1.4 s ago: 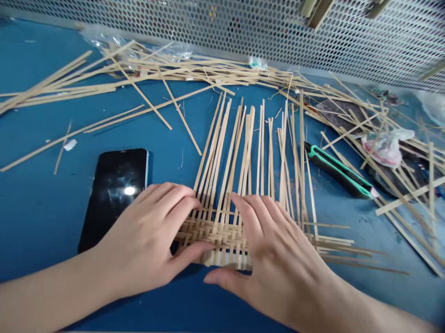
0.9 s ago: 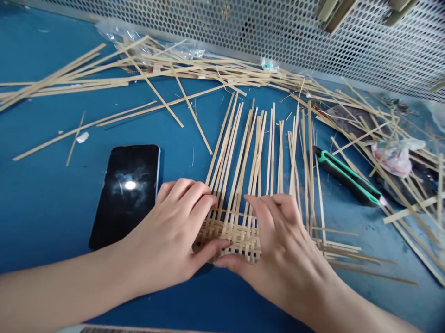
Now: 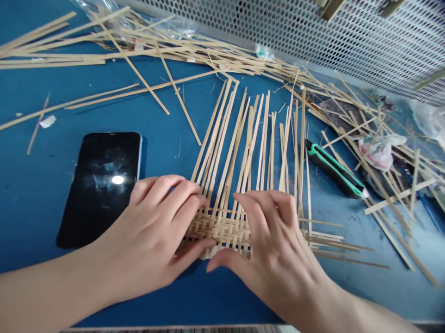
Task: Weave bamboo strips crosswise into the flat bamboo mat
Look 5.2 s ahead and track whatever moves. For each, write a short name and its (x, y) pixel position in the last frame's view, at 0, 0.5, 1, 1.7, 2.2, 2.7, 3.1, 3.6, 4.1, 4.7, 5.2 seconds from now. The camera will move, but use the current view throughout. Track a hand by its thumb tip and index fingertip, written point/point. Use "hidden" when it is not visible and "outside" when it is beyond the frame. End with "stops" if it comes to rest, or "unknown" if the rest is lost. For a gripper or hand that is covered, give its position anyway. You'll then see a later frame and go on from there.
woven bamboo mat: (241, 199) (251, 198) (252, 198) (254, 198) (254, 198) (253, 195) (255, 198) (256, 198) (256, 197) (260, 196) (256, 198)
left hand: (211, 236)/(203, 209) (253, 237)/(247, 216) (258, 231)/(253, 215) (274, 237)/(254, 217) (268, 229)/(252, 214) (260, 224)/(263, 215) (283, 240)/(275, 216) (280, 232)/(274, 220) (284, 233)/(276, 223) (291, 236)/(277, 228) (301, 231)/(295, 226)
right hand: (207, 255)/(238, 205) (279, 220)/(276, 218) (290, 213)/(277, 224) (307, 210)/(307, 217) (305, 217)/(307, 228) (323, 215)/(318, 222) (299, 242)/(305, 224) (292, 239)/(302, 228) (294, 230)/(302, 242) (317, 223)/(310, 240) (313, 225)/(316, 229)

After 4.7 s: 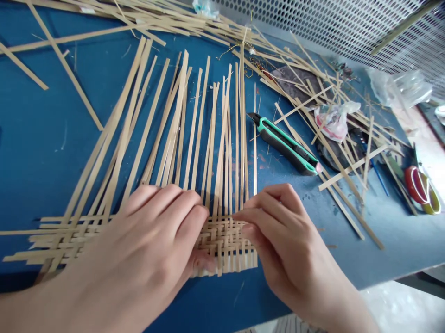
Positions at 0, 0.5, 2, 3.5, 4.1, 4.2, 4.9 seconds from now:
woven bamboo mat: (178, 194) (177, 196) (178, 194) (169, 198) (151, 200) (143, 199) (151, 199)
left hand: (215, 240)/(205, 230) (234, 229)/(231, 223) (233, 227)/(232, 228) (131, 235)/(140, 225) (100, 246)/(118, 229) (91, 242)/(108, 228) (103, 244)/(120, 241)
right hand: (247, 218)/(241, 240) (254, 217)/(254, 223) (275, 212)/(255, 217) (167, 247)/(155, 217) (148, 246)/(148, 208) (109, 264)/(119, 213) (140, 248)/(107, 221)

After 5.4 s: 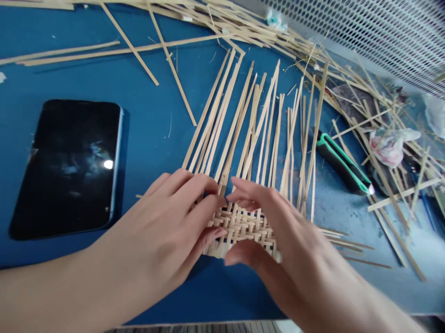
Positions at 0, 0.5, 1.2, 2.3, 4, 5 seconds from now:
left hand: (216, 223)/(220, 217) (225, 219)/(230, 213) (223, 216)/(227, 210) (200, 197)/(195, 186) unknown
right hand: (237, 226)/(233, 188) (230, 243)/(248, 192) (245, 231)/(244, 197) (244, 235)/(246, 207) (199, 242)/(215, 237) (217, 260)/(241, 217)

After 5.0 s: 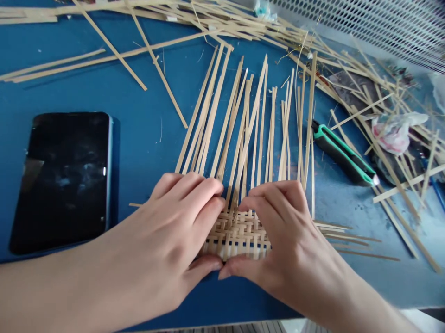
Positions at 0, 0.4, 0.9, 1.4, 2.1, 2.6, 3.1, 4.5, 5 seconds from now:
left hand: (219, 249)/(218, 216) (227, 282)/(225, 251) (224, 292)/(228, 251) (221, 290)/(230, 250) (224, 279)/(230, 240) (231, 267)/(219, 208) (228, 254)/(218, 208) (223, 254)/(228, 198) (227, 262)/(229, 203)
right hand: (214, 263)/(237, 219) (240, 205)/(239, 217) (236, 185)/(235, 202) (238, 179)/(234, 203) (234, 179)/(231, 201) (215, 260)/(239, 217) (210, 256)/(241, 223) (227, 243)/(237, 203) (217, 251)/(242, 198)

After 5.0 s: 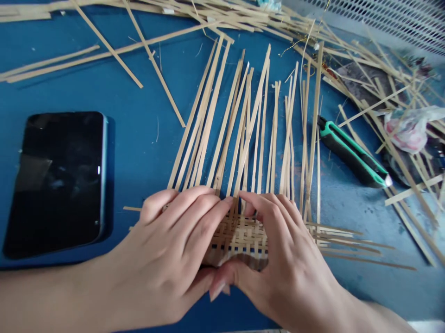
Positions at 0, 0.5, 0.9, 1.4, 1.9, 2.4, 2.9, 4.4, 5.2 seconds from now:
woven bamboo mat: (238, 194) (239, 190) (236, 191) (234, 190) (234, 191) (244, 191) (244, 192) (251, 191) (254, 192)
right hand: (215, 257)/(242, 201) (188, 304)/(218, 209) (187, 262)/(205, 202) (194, 254)/(200, 208) (174, 322)/(225, 198) (237, 276)/(261, 205) (256, 251)/(255, 214) (308, 265)/(316, 213) (307, 285)/(321, 213)

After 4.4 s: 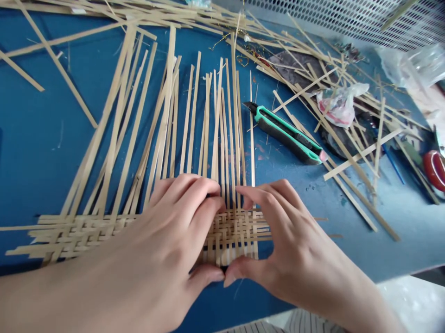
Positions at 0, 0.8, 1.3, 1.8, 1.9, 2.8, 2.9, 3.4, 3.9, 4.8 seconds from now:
woven bamboo mat: (175, 190) (175, 191) (154, 198) (145, 199) (139, 202) (86, 217) stops
thin bamboo strip: (6, 57) (6, 57) (6, 57) (6, 57) (6, 57) (6, 57) (6, 57) (2, 54) (109, 100) (69, 148)
right hand: (218, 260)/(236, 201) (222, 282)/(236, 201) (175, 298)/(184, 221) (131, 309)/(159, 221) (130, 310)/(151, 225) (168, 253)/(158, 210) (161, 247)/(154, 205) outside outside (44, 224)/(96, 224)

